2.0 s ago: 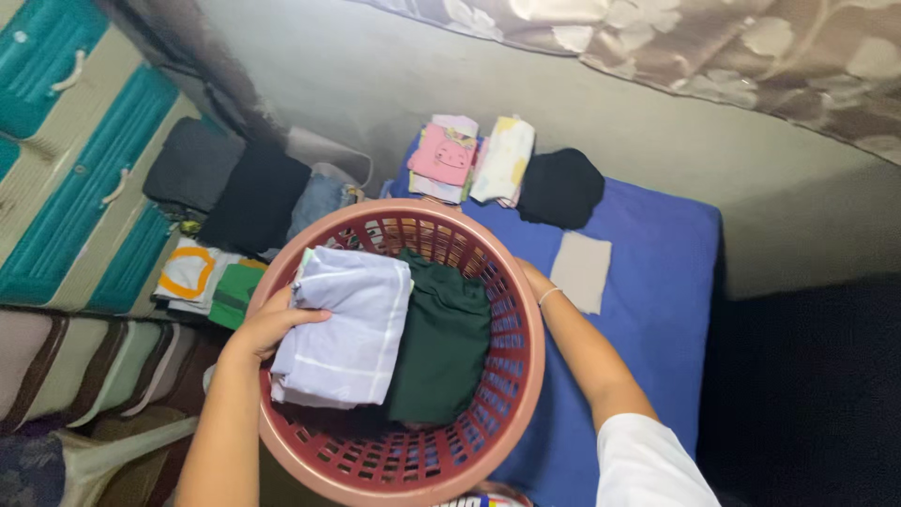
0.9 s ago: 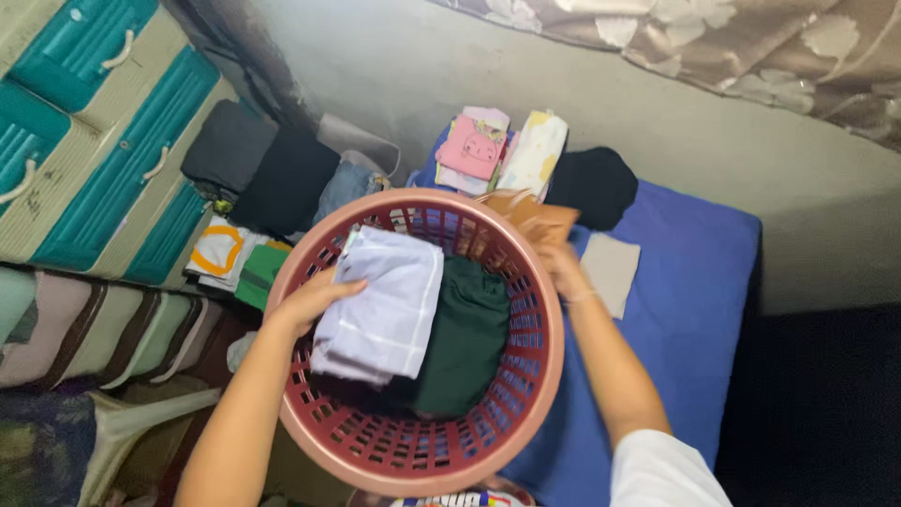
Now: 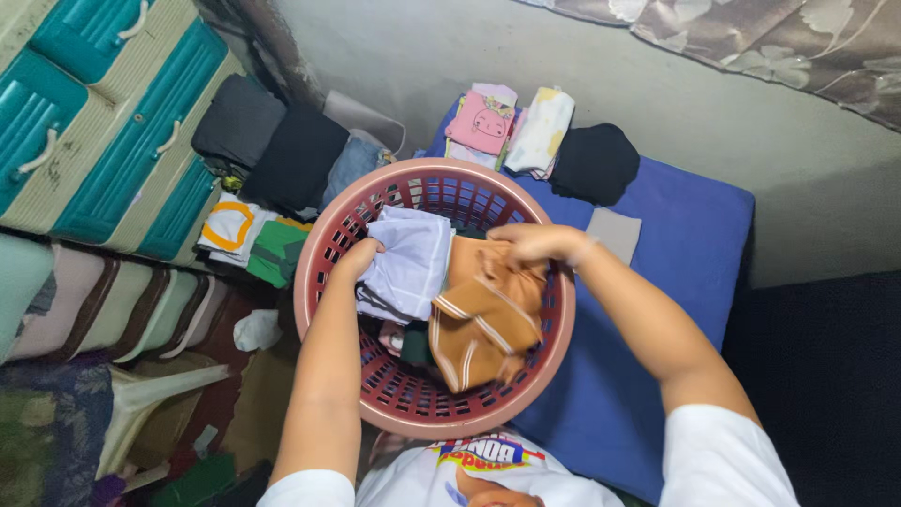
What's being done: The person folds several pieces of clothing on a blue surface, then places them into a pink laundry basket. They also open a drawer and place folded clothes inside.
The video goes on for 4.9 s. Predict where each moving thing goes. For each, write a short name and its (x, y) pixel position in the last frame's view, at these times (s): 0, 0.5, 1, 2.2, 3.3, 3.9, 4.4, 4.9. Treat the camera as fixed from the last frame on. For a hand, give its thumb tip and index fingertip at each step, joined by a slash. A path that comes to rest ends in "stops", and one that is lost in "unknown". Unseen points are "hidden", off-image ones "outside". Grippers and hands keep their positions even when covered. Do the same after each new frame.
orange garment with white stripes: (486, 307) (475, 297) (477, 288) (479, 279) (471, 222) stops
folded beige cloth: (614, 234) (614, 234) (614, 234) (606, 238) (484, 275) (495, 258) stops
left hand: (381, 249)/(380, 247) (388, 245)/(383, 243) (393, 222)/(363, 238) (503, 320)/(514, 261) (482, 273)/(441, 229) (528, 300)/(521, 246) stops
right hand: (515, 268)/(492, 255) (474, 247)/(472, 231) (473, 280)/(461, 240) (609, 250)/(617, 248) (602, 268)/(597, 262) (584, 195)/(575, 194) (595, 172)/(589, 182) (612, 158)/(597, 163)

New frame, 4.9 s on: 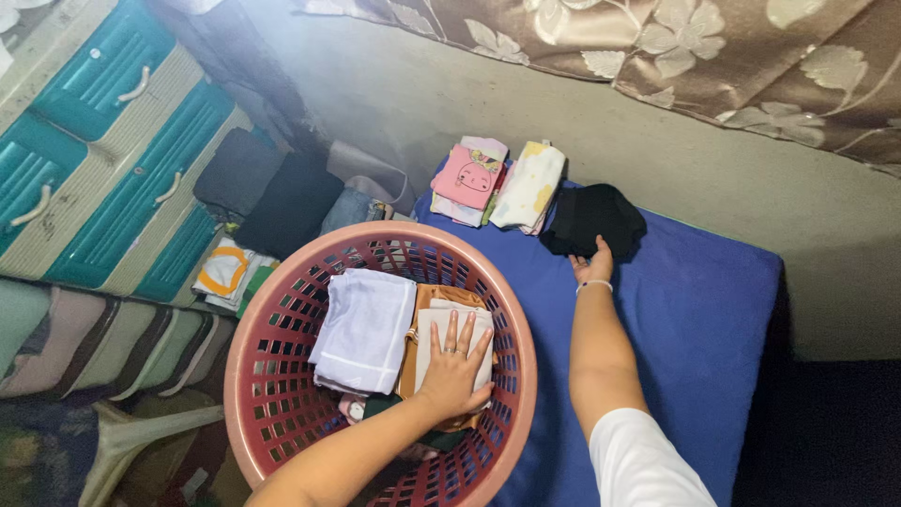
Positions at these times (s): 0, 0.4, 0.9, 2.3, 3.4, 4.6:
folded beige cloth: (455, 341) (457, 336) (456, 338) (452, 409) stops
folded black clothes: (594, 223) (608, 261) (630, 278) (421, 338) (400, 304) (178, 501)
white and yellow folded clothes stack: (528, 186) (528, 186) (528, 186) (528, 186) (519, 184) (404, 323)
left hand: (491, 387)/(487, 327) (492, 384)/(488, 325) (490, 393)/(489, 328) (475, 301)/(465, 277) (494, 363)/(492, 307) (324, 314)/(368, 289)
right hand: (602, 224)/(590, 227) (621, 278)/(618, 266) (643, 334)/(644, 299) (526, 223)/(524, 223) (517, 198)/(515, 201) (422, 350)/(428, 337)

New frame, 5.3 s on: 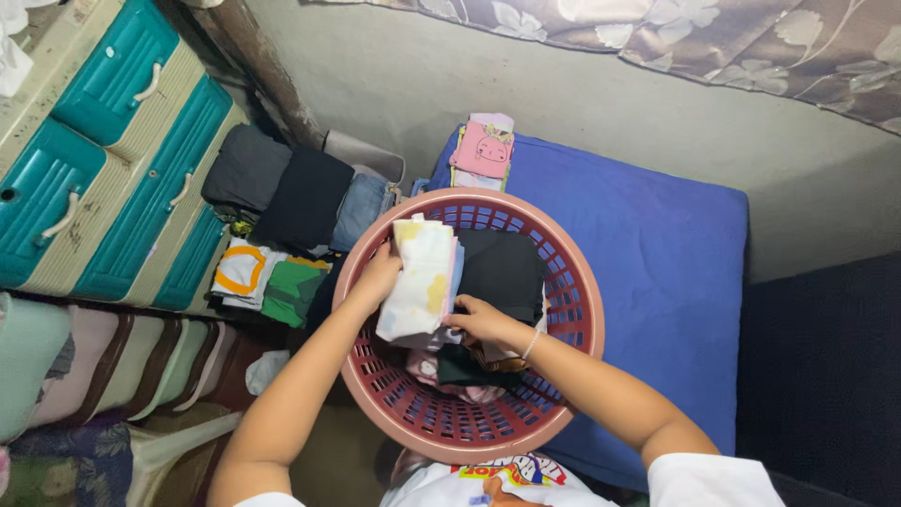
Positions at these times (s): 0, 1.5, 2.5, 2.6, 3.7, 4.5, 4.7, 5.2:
pink laundry basket: (467, 325) (467, 325) (467, 325) (467, 325) (454, 301) (465, 296) (464, 296) (461, 303)
pink cartoon-print folded clothes stack: (483, 151) (483, 151) (483, 151) (483, 151) (483, 151) (490, 154) (490, 155) (544, 198)
left hand: (403, 260)/(400, 238) (437, 339)/(435, 255) (425, 316)/(428, 251) (413, 296)/(414, 243) (350, 271)/(331, 231) stops
right hand: (443, 320)/(445, 311) (467, 330)/(462, 263) (510, 348)/(472, 281) (499, 338)/(473, 275) (496, 165)/(501, 178) (495, 159)/(498, 181) (492, 166)/(494, 180) (559, 221)/(555, 218)

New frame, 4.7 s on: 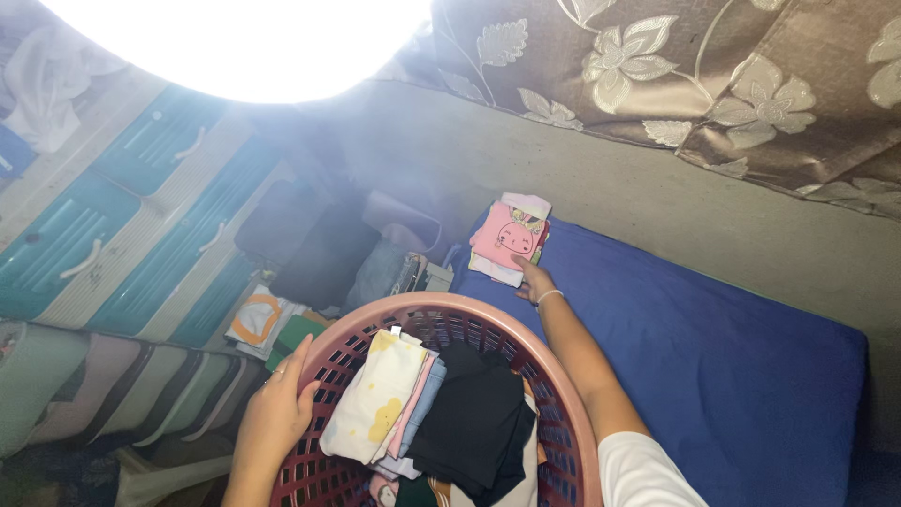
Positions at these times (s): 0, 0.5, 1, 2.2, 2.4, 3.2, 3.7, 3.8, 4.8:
pink laundry basket: (439, 431) (433, 443) (427, 468) (412, 475) (412, 475) (411, 502) (431, 478) (436, 471) (439, 478)
pink cartoon-print folded clothes stack: (508, 239) (563, 302) (631, 456) outside outside outside outside outside outside
left hand: (317, 384)/(304, 335) (314, 388)/(301, 337) (322, 382)/(312, 337) (383, 493)/(396, 454) (375, 505)/(384, 463) outside/(281, 474) (300, 473)/(262, 432) (308, 468)/(279, 427) (308, 477)/(286, 434)
right hand: (509, 251)/(514, 263) (581, 326)/(577, 320) (642, 459)/(638, 454) outside outside/(444, 505) outside/(381, 499) outside/(402, 484) outside/(405, 482) outside

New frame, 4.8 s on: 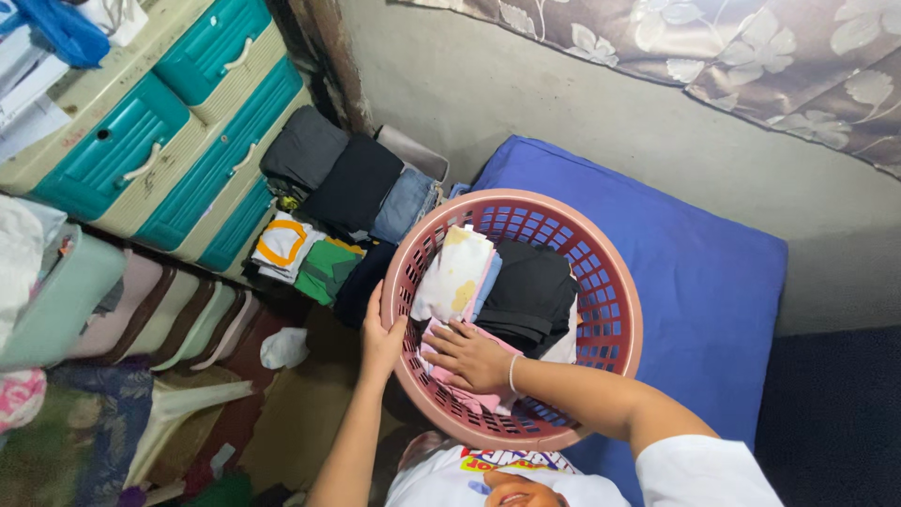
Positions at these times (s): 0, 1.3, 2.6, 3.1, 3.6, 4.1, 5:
pink laundry basket: (511, 318) (506, 321) (510, 330) (530, 335) (565, 331) (546, 329) (535, 330)
pink cartoon-print folded clothes stack: (467, 366) (488, 362) stops
left hand: (403, 316)/(385, 282) (399, 319)/(380, 281) (399, 325)/(396, 299) (418, 314)/(418, 278) (460, 284)/(467, 248) (437, 294)/(440, 260) (435, 294)/(425, 260)
right hand: (445, 381)/(424, 354) (613, 337)/(616, 303) (618, 345)/(619, 304) (630, 370)/(637, 326) (655, 389)/(667, 351) (646, 374)/(657, 334) (628, 350)/(649, 340)

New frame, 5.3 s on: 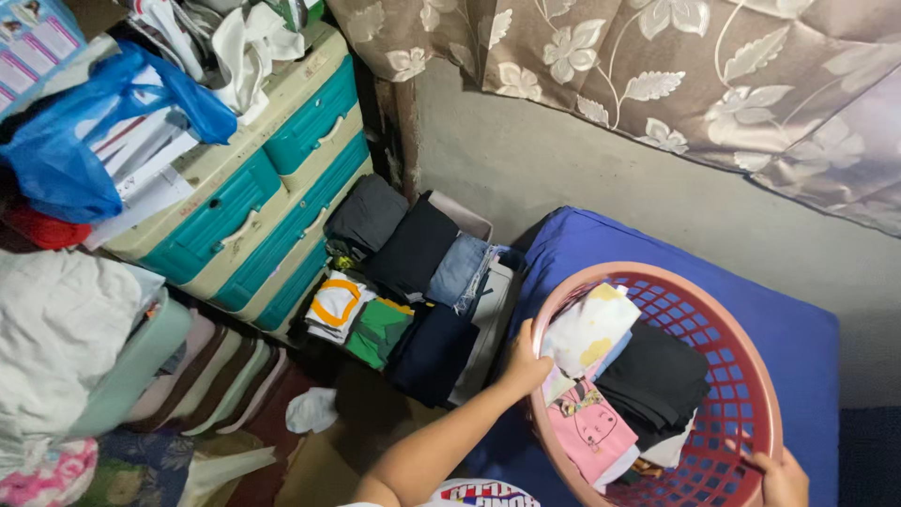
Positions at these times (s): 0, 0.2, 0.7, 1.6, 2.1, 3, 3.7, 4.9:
pink laundry basket: (656, 394) (673, 382) (718, 371) (643, 339) (635, 329) (559, 282) stops
folded black garment and blue jeans stack: (428, 256) (428, 256) (428, 256) (428, 256) (428, 256) (428, 256) (446, 248) (462, 260)
left hand: (546, 354)/(541, 320) (579, 327)/(578, 296) (627, 321)/(630, 294) (424, 294)/(427, 285) (379, 284)/(383, 280) (369, 247)/(371, 255) (417, 254)/(397, 250) (435, 259)/(416, 253)
right hand: (751, 445)/(747, 421) (760, 454)/(758, 425) (730, 429)/(736, 410) (593, 335)/(606, 327) (547, 361)/(570, 361) (389, 266)/(392, 258) (452, 252)/(469, 249) (481, 277)/(495, 284)

